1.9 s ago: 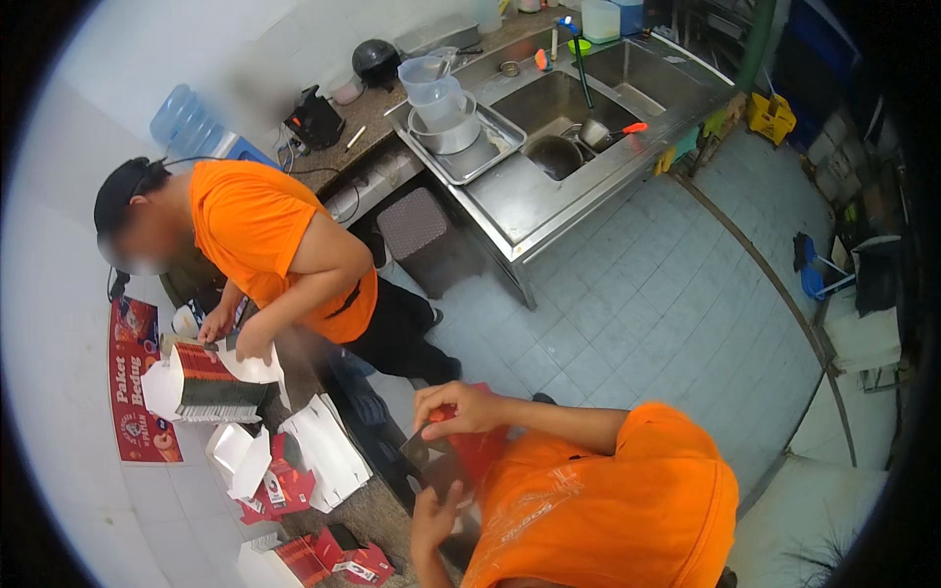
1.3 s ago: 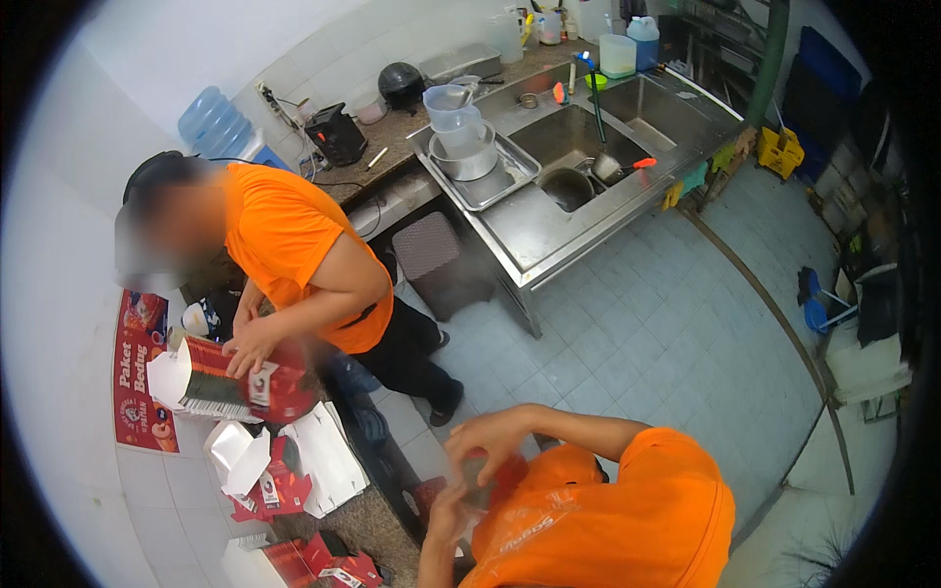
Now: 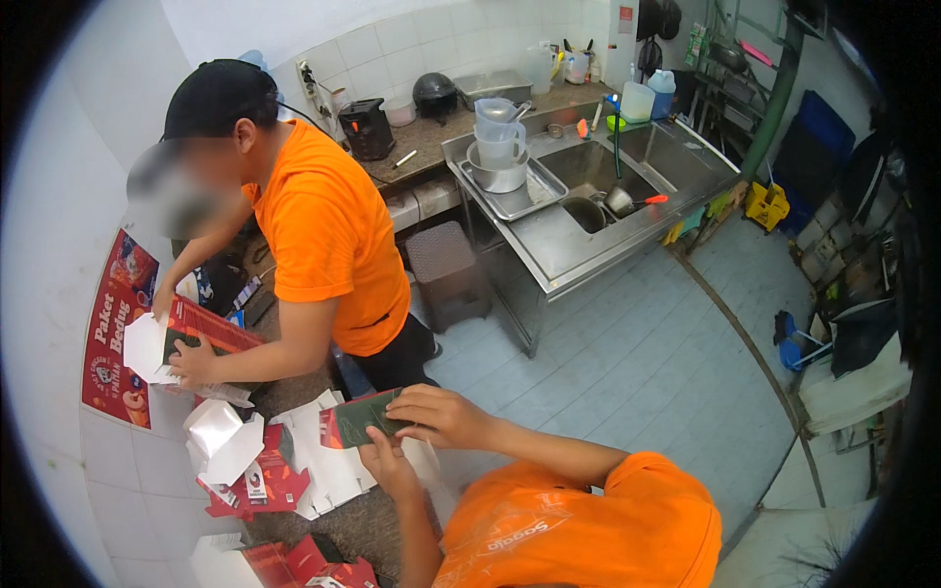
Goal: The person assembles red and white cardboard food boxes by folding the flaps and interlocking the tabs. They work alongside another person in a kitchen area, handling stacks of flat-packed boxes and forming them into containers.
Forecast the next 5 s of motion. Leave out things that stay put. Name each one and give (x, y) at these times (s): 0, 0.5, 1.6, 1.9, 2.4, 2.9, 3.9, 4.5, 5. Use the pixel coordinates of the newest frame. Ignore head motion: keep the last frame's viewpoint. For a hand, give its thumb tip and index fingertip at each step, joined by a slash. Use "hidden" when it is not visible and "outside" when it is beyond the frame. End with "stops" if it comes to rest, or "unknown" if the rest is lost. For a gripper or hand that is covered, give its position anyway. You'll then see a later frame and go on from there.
red and white cardboard food box: (375, 431) (364, 406) (377, 419) (375, 437) (442, 424) (383, 461) (413, 484) (376, 482) (344, 488)
left hand: (367, 429)/(373, 417) (361, 424)/(377, 407) (369, 448)/(401, 449) (371, 464)/(402, 454) (379, 505)/(386, 469) (352, 546)/(343, 518) (391, 531)/(354, 493) (345, 535)/(302, 511) (331, 551)/(306, 534)
right hand: (404, 437)/(395, 414) (405, 438)/(396, 416) (405, 451)/(395, 444) (389, 464)/(382, 452) (367, 448)/(348, 442) (354, 447)/(349, 430) (411, 482)/(416, 481) (374, 506)/(373, 446) (335, 533)/(310, 504)

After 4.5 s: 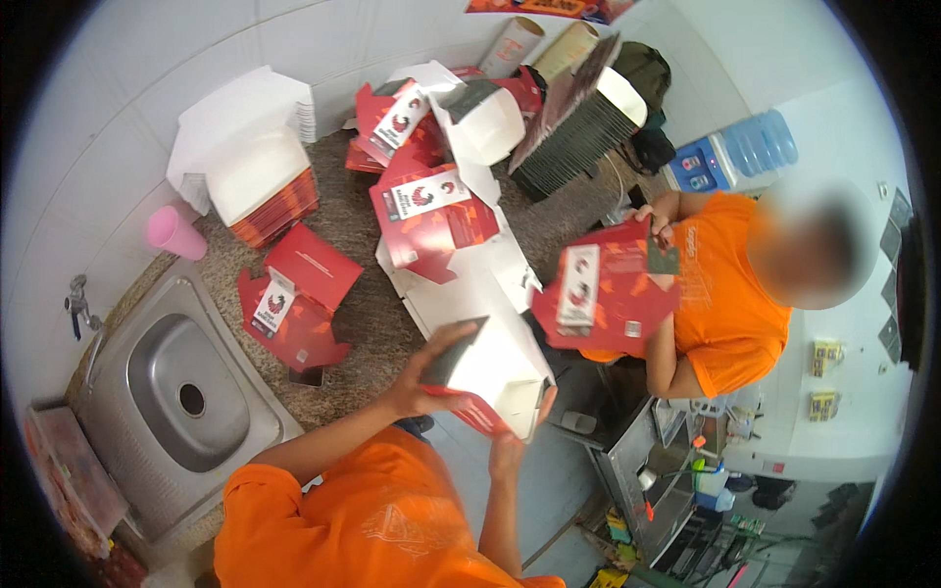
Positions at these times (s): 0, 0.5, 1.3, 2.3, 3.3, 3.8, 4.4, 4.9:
red and white cardboard food box: (485, 378) (454, 325) (463, 67) stops
red and white cardboard food box: hidden hidden (471, 294) (426, 292) (423, 356) (466, 357) (485, 348) (489, 323)
left hand: (471, 406)/(474, 328) (404, 361)/(400, 301) (398, 394)/(386, 369) (407, 312)/(399, 311) (396, 396)/(391, 381) (419, 378)/(430, 382) (460, 391)/(453, 400) (467, 393)/(447, 412)
right hand: (509, 425)/(550, 391) (466, 389)/(485, 337) (423, 303)/(430, 275) (478, 285)/(472, 291) (480, 348)/(471, 323) (525, 337)/(517, 328) (537, 344)/(530, 339) (538, 341)/(535, 342)

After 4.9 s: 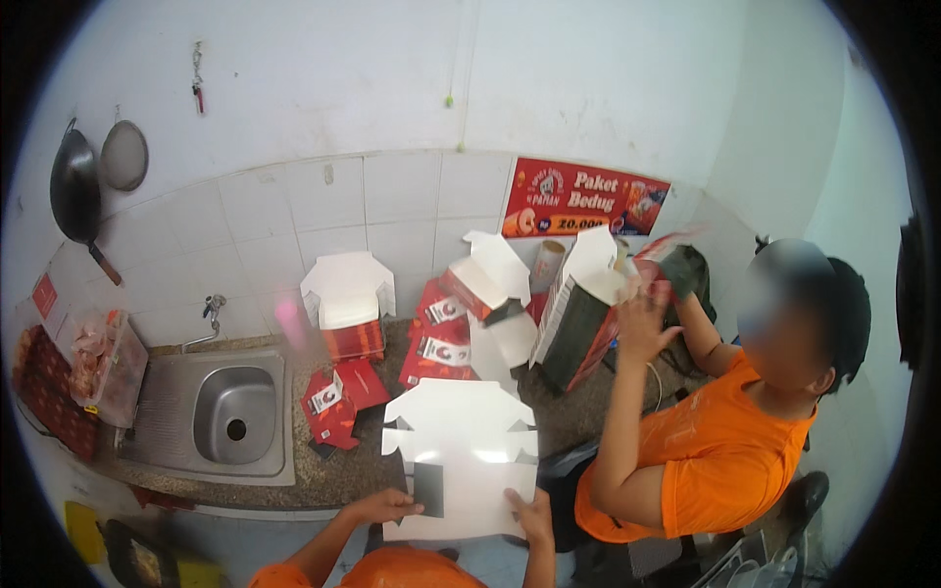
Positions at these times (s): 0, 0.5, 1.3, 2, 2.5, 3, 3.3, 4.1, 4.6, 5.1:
red and white cardboard food box: (462, 457) (438, 440) (413, 506) (428, 535) (456, 535) (452, 476) (388, 462) (400, 463) (365, 565) (367, 538)
left hand: (422, 503)/(401, 514) (385, 475)/(368, 481) (367, 502)/(348, 494) (390, 525)/(369, 512) (403, 539)/(424, 513) (405, 499)/(418, 495) (405, 478)/(413, 482) (410, 512)/(422, 523) (369, 548)/(381, 549) (371, 533)/(400, 511)
right hand: (506, 490)/(507, 493) (477, 476)/(477, 473) (396, 553)/(406, 549) (401, 577)/outside (407, 552)/(410, 557) (379, 523)/(418, 524) (393, 536)/(426, 533) (418, 525)/(427, 520) (398, 566)/(410, 561) (338, 539)/(369, 533)

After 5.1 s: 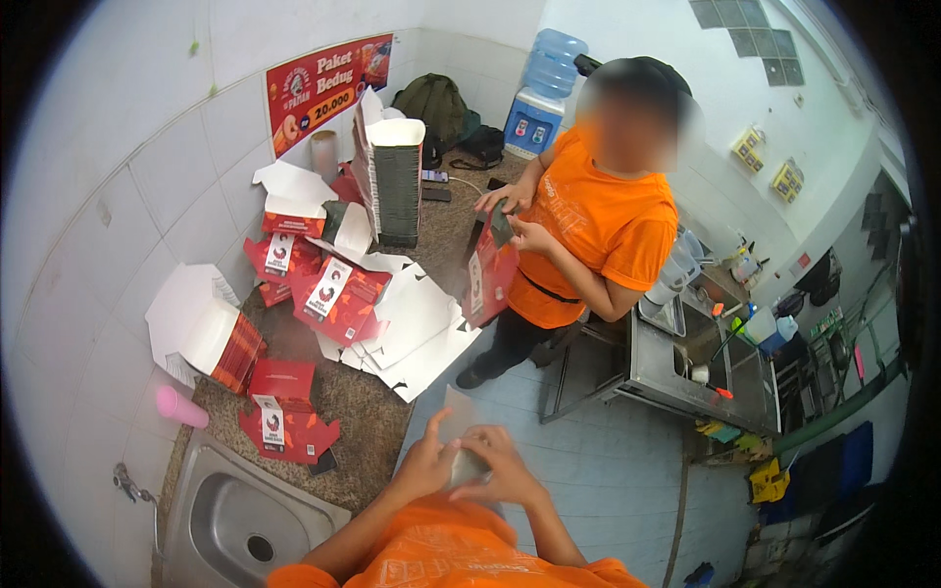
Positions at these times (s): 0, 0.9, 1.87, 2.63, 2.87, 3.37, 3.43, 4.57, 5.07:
red and white cardboard food box: (463, 453) (463, 434) (444, 499) (444, 412) (420, 390) (404, 393) (406, 391) (436, 398) (479, 491)
left hand: (458, 449)/(446, 413) (434, 460)/(448, 438) (455, 485)/(463, 494) (430, 413)/(439, 412) (428, 414)/(440, 425) (426, 406)/(443, 408) (415, 408)/(431, 404) (417, 400)/(426, 392) (414, 480)/(425, 456)
right hand: (456, 480)/(463, 446) (521, 422)/(508, 430) (477, 476)/(466, 460) (457, 461)/(456, 450) (447, 436)/(450, 420) (449, 425)/(449, 410) (447, 430)/(446, 415) (450, 419)/(468, 403) (483, 431)/(473, 413)

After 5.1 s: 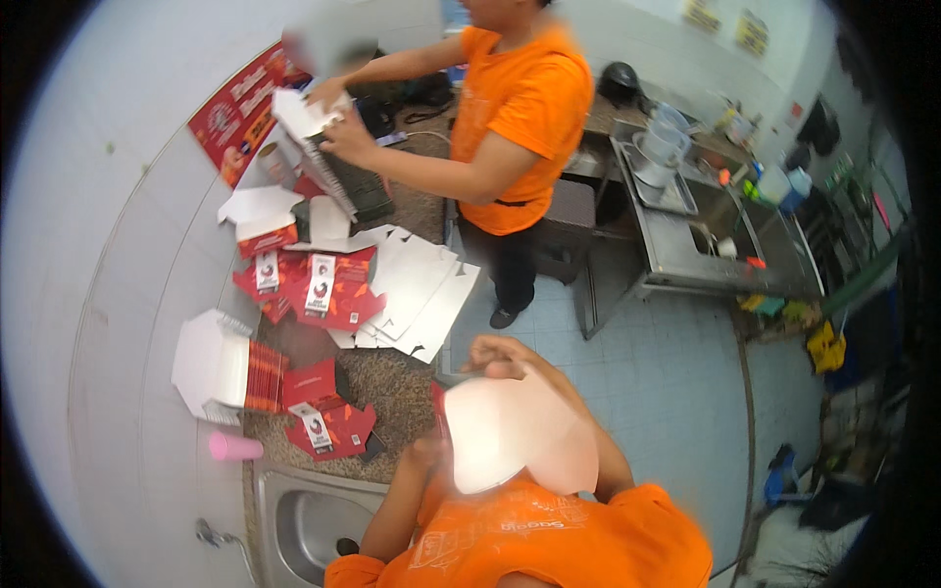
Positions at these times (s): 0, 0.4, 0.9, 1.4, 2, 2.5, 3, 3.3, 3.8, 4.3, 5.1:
red and white cardboard food box: (512, 434) (459, 383) (324, 321) (306, 339) stops
red and white cardboard food box: hidden hidden hidden hidden hidden hidden (275, 310) (275, 310) (318, 385) (280, 402) (220, 434)
flat red printed box blank: (332, 288) (332, 288) (332, 288) (332, 288) (332, 288) (332, 288) (358, 298) (339, 268) (395, 303) stops
left hand: (447, 439)/(456, 412) (408, 422)/(417, 387) (373, 422)/(382, 414) (310, 524)/(326, 491) (375, 384)/(386, 400) (436, 427)/(444, 426) (395, 385)/(397, 383) (383, 369)/(384, 366) (390, 400)/(393, 396) (384, 410)/(335, 406) (341, 391)/(342, 385)
right hand: (484, 373)/(473, 357) (490, 366)/(489, 348) (339, 316)/(345, 295) (464, 399)/(461, 400) (514, 381)/(513, 383) (397, 344)/(388, 320) (392, 335)/(397, 327) (376, 264)/(375, 264) (422, 395)/(411, 385) (411, 373)/(406, 359) (409, 408)/(376, 403)

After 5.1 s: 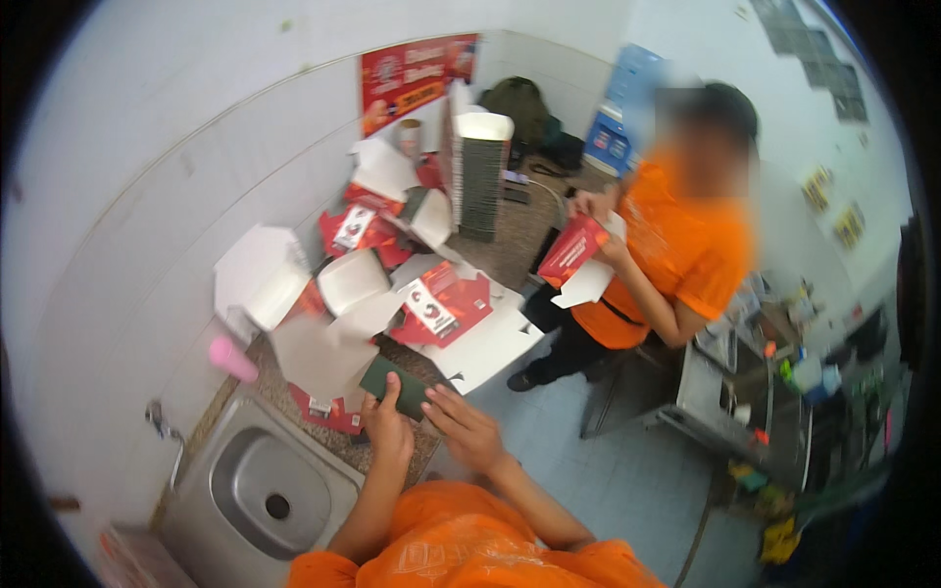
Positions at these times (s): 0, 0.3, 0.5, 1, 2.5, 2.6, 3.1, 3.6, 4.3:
red and white cardboard food box: (350, 367) (478, 355) (564, 368) (635, 390) (596, 428) (573, 431) (584, 482) (586, 485) (576, 407)
left hand: (389, 374)/(390, 369) (431, 369)/(443, 361) (457, 370)/(468, 365) (514, 395)/(515, 385) (455, 432)/(452, 422) (457, 435)/(452, 428) (467, 469)/(469, 478) (476, 453)/(484, 461) (474, 408)/(479, 426)
right hand: (445, 420)/(426, 402) (454, 403)/(461, 370) (475, 403)/(484, 377) (507, 412)/(519, 386) (548, 427)/(546, 422) (539, 432)/(553, 424) (499, 443)/(492, 432) (510, 454)/(506, 441) (488, 439)/(505, 421)

